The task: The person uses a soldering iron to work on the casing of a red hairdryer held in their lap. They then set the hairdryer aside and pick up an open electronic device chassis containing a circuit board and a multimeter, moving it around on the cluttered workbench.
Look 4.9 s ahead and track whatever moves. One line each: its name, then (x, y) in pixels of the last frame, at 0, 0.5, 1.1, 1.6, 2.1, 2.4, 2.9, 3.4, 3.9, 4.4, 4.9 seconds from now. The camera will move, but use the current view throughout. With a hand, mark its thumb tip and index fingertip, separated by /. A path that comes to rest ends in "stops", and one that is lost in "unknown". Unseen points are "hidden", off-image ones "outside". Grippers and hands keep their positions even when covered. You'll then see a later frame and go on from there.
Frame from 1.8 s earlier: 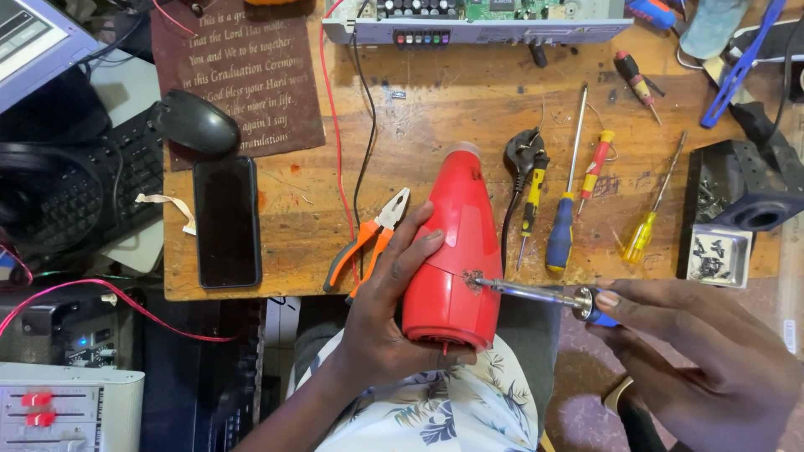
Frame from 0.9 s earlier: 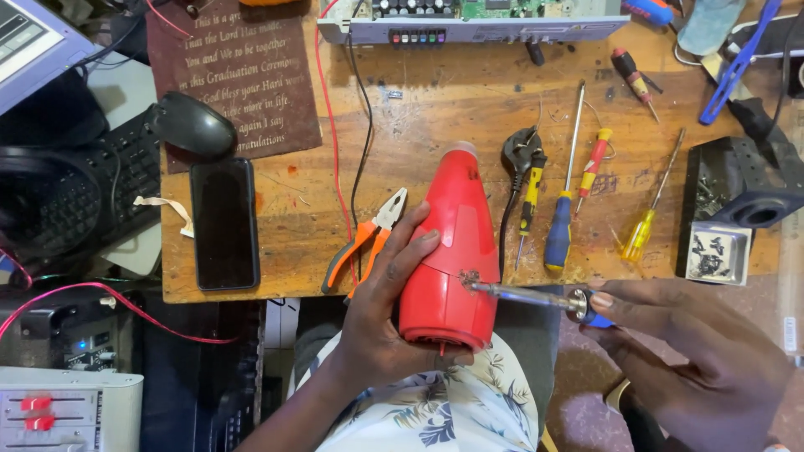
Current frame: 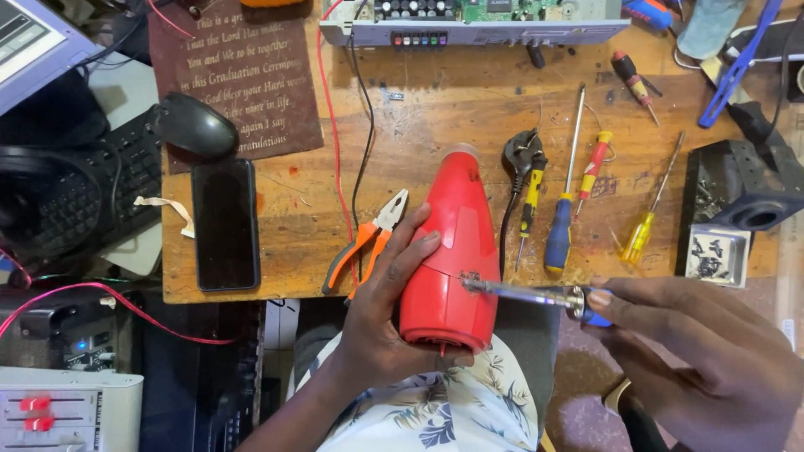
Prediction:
right hand: (605, 341)/(603, 308) (605, 334)/(594, 297) (610, 337)/(600, 295) (616, 340)/(609, 300) (612, 347)/(605, 308) (613, 349)/(601, 311) (612, 348)/(600, 306) (611, 345)/(600, 302) (610, 344)/(602, 303) (603, 326)/(606, 295) (601, 321)/(606, 297)

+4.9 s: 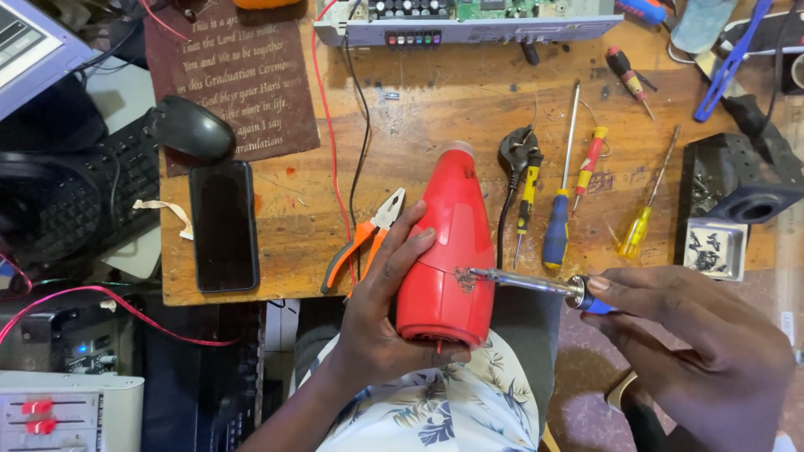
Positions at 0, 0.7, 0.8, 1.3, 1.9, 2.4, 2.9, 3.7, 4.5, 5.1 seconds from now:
red hairdryer: (448, 255) (448, 255) (450, 256) (452, 255) (451, 258) (450, 258) (453, 259) (452, 260) (462, 270) (463, 285)
blue and grey soldering iron: (587, 294) (589, 291) (588, 294) (591, 293) (589, 297) (586, 296) (584, 291) (588, 292) outside (779, 249)
left hand: (465, 358)/(432, 239) (465, 357)/(432, 239) (466, 358)/(433, 238) (467, 358)/(434, 239) (467, 360)/(434, 240) (465, 361)/(433, 241) (465, 360)/(435, 239) (466, 362)/(433, 242) (468, 368)/(437, 250) (477, 378)/(443, 262)
right hand: (598, 317)/(603, 293) (615, 331)/(599, 284) (618, 335)/(598, 286) (600, 320)/(602, 289) (604, 326)/(601, 288) (606, 333)/(596, 283) (606, 329)/(595, 280) (610, 327)/(597, 281) (796, 341)/outside (773, 254)/(783, 236)

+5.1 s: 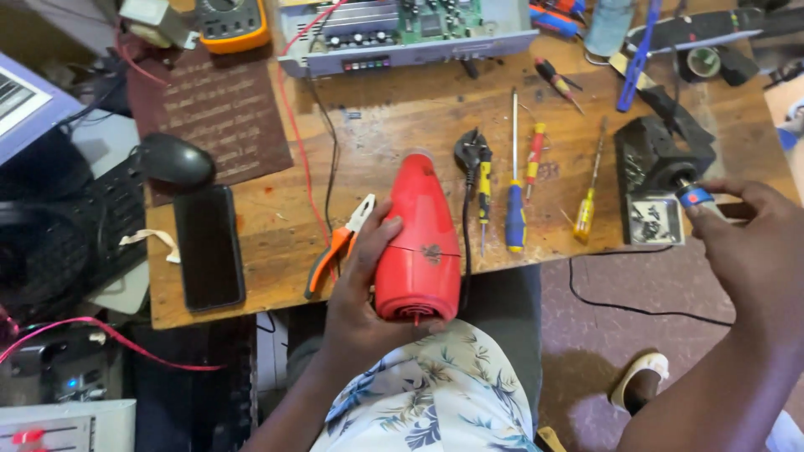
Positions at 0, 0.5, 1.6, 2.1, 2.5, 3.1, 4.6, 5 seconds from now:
red hairdryer: (418, 245) (412, 248) (456, 176) (462, 177) (459, 179) (462, 184) stops
open electronic device chassis: (404, 30) (404, 30) (404, 30) (404, 30) (404, 30) (404, 30) outside outside
left hand: (440, 326)/(399, 227) (437, 333)/(390, 227) (508, 227)/(464, 147) (508, 238)/(473, 157) (478, 255)/(443, 178) (390, 255)/(379, 215) (292, 41)/(280, 41) (282, 41)/(273, 18)

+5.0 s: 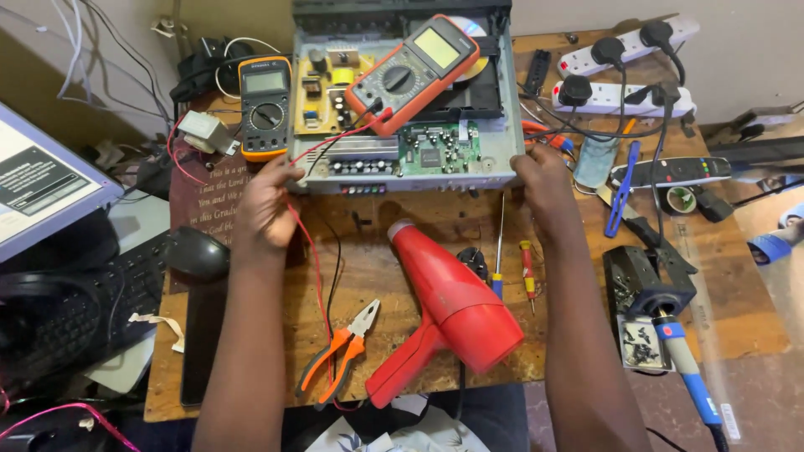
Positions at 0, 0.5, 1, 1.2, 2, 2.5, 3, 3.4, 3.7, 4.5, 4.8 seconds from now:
open electronic device chassis: (404, 103) (280, 190) (283, 182) (288, 178) stops
red-orange multimeter with test leads: (412, 74) (276, 158) (287, 149) (289, 145) stops
small spool of solder wire: hidden (454, 114) (454, 114) (454, 114) (456, 135) (455, 133) (489, 100) (537, 221) (533, 226) (522, 230) (522, 230)
left hand: (308, 167)/(303, 146) (178, 314)/(178, 258) (203, 286)/(188, 237) (208, 282)/(192, 236) (207, 282)/(186, 241) (209, 279)/(190, 234) (212, 285)/(189, 238) (214, 282)/(190, 238) (214, 283)/(193, 240) (213, 282)/(187, 238) (214, 281)/(184, 239)
right hand: (512, 158)/(506, 161) (414, 192)/(432, 215) (423, 174)/(423, 194) (466, 128)/(466, 132) (454, 142)/(455, 120) (459, 141)/(465, 126) (510, 87)/(502, 107) (536, 226)/(543, 215) (529, 232)/(536, 222) (532, 104)/(526, 104) (540, 93)/(534, 102)

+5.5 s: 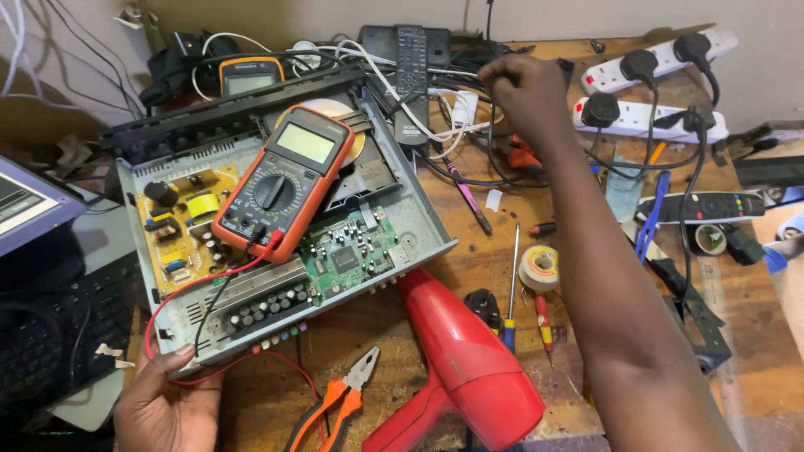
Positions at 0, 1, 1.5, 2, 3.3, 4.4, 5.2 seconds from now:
dark grey remote control: (411, 84) (466, 89) (456, 116) (456, 116) hidden hidden hidden
flat dark grey case: (404, 48) (404, 48) (404, 48) (413, 37) hidden hidden (508, 70)
left hand: (187, 351)/(171, 294) (186, 352)/(169, 299) (187, 354)/(171, 300) (186, 356)/(170, 302) (192, 357)/(173, 313) stops
right hand: (500, 83)/(480, 80) (478, 90)/(489, 60) (463, 46)/(462, 55) (443, 63)/(444, 41) (430, 83)/(436, 71) (450, 61)/(456, 68) (432, 57)/(420, 50)

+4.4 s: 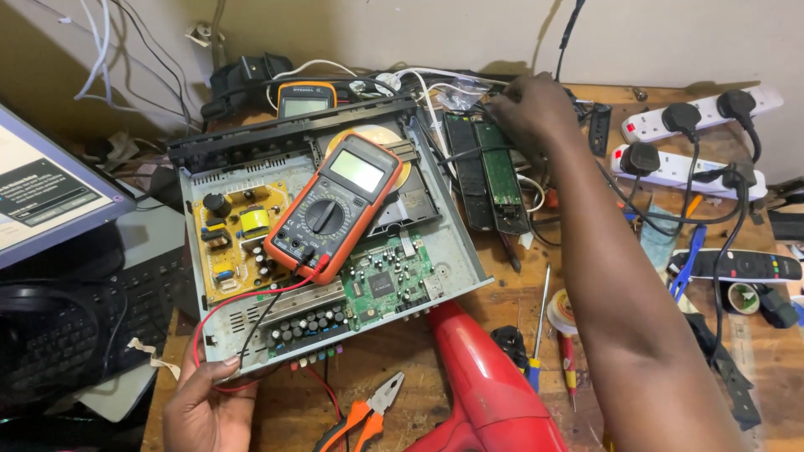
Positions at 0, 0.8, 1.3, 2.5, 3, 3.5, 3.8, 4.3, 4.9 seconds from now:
open electronic device chassis: (329, 239) (328, 238) (331, 241) (329, 240) (331, 240) (330, 239) (327, 236) (350, 215) (399, 180)
red-orange multimeter with test leads: (333, 207) (332, 208) (333, 210) (334, 208) (334, 211) (335, 210) (335, 208) (354, 181) (398, 130)
opened black remote with green circuit board: (490, 176) (490, 176) (490, 176) (492, 171) (484, 98) (506, 110) stops
left hand: (232, 363)/(217, 312) (230, 362)/(217, 313) (231, 362)/(217, 316) (232, 363)/(218, 312) (233, 364)/(217, 314) (233, 356)/(225, 313) (240, 359)/(225, 311) (263, 329)/(251, 280) (333, 268)/(314, 254)
right hand: (498, 100)/(502, 105) (479, 92)/(467, 84) (521, 66)/(517, 63) (460, 158)/(467, 109) (453, 110)/(450, 92) (493, 116)/(479, 106) (474, 238)/(483, 252) (504, 212)/(497, 237) (577, 128)/(536, 144)

